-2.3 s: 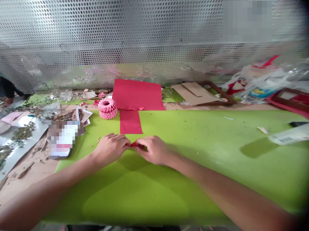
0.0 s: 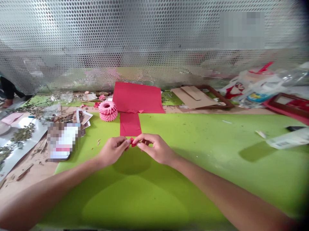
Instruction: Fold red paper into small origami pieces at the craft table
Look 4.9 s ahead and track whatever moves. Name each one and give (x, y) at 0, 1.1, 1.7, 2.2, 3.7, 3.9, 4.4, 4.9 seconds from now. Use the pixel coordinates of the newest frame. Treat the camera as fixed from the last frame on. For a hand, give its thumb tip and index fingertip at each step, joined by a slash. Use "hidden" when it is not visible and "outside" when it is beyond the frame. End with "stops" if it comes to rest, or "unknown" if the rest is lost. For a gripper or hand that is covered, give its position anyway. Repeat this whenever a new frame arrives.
left hand: (131, 140)/(126, 151) (131, 141)/(129, 147) (132, 143)/(129, 150) (133, 143)/(130, 151) (133, 144)/(131, 151) stops
right hand: (137, 144)/(133, 145) (134, 142)/(134, 137) (132, 147)/(134, 151) (134, 145)/(135, 151) (132, 148)/(136, 155) (133, 148)/(136, 156) (134, 147)/(138, 154) (132, 146)/(135, 152)

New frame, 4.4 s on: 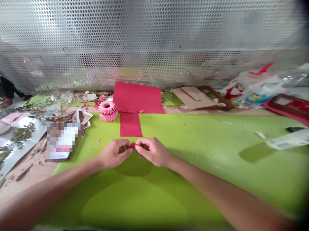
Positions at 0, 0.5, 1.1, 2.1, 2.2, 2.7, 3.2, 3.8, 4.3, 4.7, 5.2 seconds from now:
small folded red origami piece: (133, 146) (132, 145) (134, 147) (134, 143) (135, 142) (146, 111) (142, 110) stops
red paper rectangle: (130, 125) (130, 125) (130, 125) (130, 125) (130, 125) (130, 125) (130, 125) (130, 125) (129, 139) (133, 142) (129, 141)
left hand: (133, 148)/(129, 154) (134, 147)/(127, 154) (135, 148)/(131, 154) (134, 146)/(128, 154) (133, 144)/(128, 151) (129, 149)/(132, 150) (129, 151)/(132, 152) (129, 151)/(131, 153) (124, 135)/(122, 121) (129, 147)/(129, 127) (129, 141)/(129, 131)
right hand: (134, 147)/(138, 154) (132, 146)/(135, 152) (133, 145)/(136, 152) (134, 145)/(137, 153) (135, 143)/(139, 151) (145, 106)/(147, 112) (143, 104)/(145, 109) (129, 130)/(128, 116) (129, 143)/(130, 139) (131, 137)/(133, 139) (134, 137)/(130, 138)

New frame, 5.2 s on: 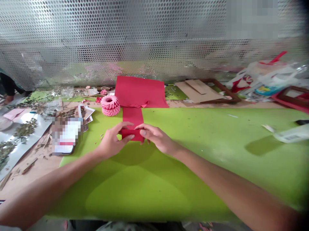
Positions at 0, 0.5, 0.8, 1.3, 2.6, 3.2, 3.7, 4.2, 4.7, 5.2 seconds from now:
red paper rectangle: (133, 135) (133, 134) (134, 134) (134, 134) (136, 128) (135, 123) (131, 120) (134, 131) (132, 132) (134, 134)
left hand: (132, 136)/(132, 126) (129, 131)/(130, 129) (129, 131)/(131, 128) (129, 131)/(132, 129) (133, 135)/(130, 119) (130, 129)/(125, 115) (126, 125)/(120, 114) (129, 131)/(129, 124) (124, 129)/(126, 130) (132, 132)/(133, 134)
right hand: (138, 131)/(133, 132) (137, 134)/(135, 128) (138, 132)/(136, 129) (135, 136)/(134, 133) (134, 134)/(136, 138) (136, 131)/(137, 132) (142, 129)/(142, 123) (139, 132)/(139, 134) (139, 132)/(139, 135) (137, 135)/(136, 134)

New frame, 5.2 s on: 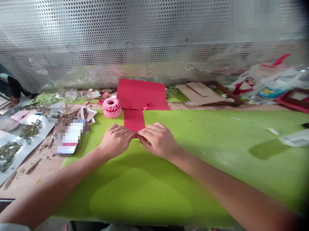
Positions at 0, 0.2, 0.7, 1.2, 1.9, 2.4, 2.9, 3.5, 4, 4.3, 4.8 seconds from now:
left hand: (134, 134)/(135, 136) (129, 133)/(131, 134) (133, 138)/(133, 125) (129, 133)/(133, 126) (134, 142)/(135, 142) (127, 128)/(128, 130) (134, 137)/(135, 138) (132, 132)/(132, 130) (128, 131)/(129, 134) (129, 131)/(129, 129) (124, 136)/(134, 137)
right hand: (139, 136)/(138, 135) (142, 134)/(142, 136) (138, 136)/(139, 138) (137, 144)/(136, 146) (139, 141)/(137, 138) (146, 129)/(146, 133) (139, 137)/(139, 137) (144, 133)/(142, 135) (146, 134)/(143, 138) (140, 136)/(140, 138) (142, 139)/(141, 140)

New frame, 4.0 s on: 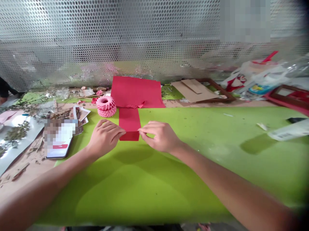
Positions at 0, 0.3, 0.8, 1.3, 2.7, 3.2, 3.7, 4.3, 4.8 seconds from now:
red paper rectangle: (130, 135) (130, 134) (131, 136) (128, 155) (113, 156) (126, 143) (125, 128) (130, 142) (127, 135)
red paper half-rectangle: hidden hidden hidden hidden (139, 161) (148, 96) (146, 106) stops
left hand: (122, 131)/(124, 134) (123, 130)/(124, 128) (118, 136)/(129, 137) (121, 160)/(129, 153) (114, 165)/(119, 151) (127, 146)/(132, 137) (125, 133)/(128, 120) (131, 150)/(134, 134) (130, 137)/(129, 134)
right hand: (141, 133)/(138, 137) (134, 135)/(135, 137) (137, 139)/(135, 139) (138, 158)/(128, 151) (137, 163)/(131, 156) (144, 95)/(146, 92) (136, 121)/(134, 131) (131, 138)/(134, 139) (132, 133)/(131, 134)

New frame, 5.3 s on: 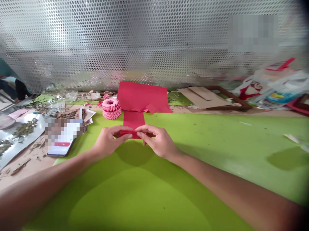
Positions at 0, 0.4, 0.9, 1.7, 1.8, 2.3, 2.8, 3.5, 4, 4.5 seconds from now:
red paper rectangle: (132, 134) (133, 135) (135, 136) (135, 129) (135, 129) (134, 127) (134, 131) (131, 150) (131, 145) (133, 143)
left hand: (131, 135)/(131, 132) (130, 133)/(131, 133) (130, 134)/(131, 135) (128, 131)/(126, 123) (128, 131)/(125, 122) (124, 125)/(120, 118) (130, 131)/(128, 126) (132, 141)/(133, 143) (132, 140)/(133, 142) (131, 138)/(134, 140)
right hand: (137, 134)/(134, 133) (137, 133)/(134, 133) (130, 140)/(134, 145) (135, 135)/(136, 138) (135, 134)/(137, 138) (144, 123)/(147, 129) (142, 133)/(140, 133) (136, 153)/(134, 151) (134, 148)/(134, 148) (137, 144)/(137, 144)

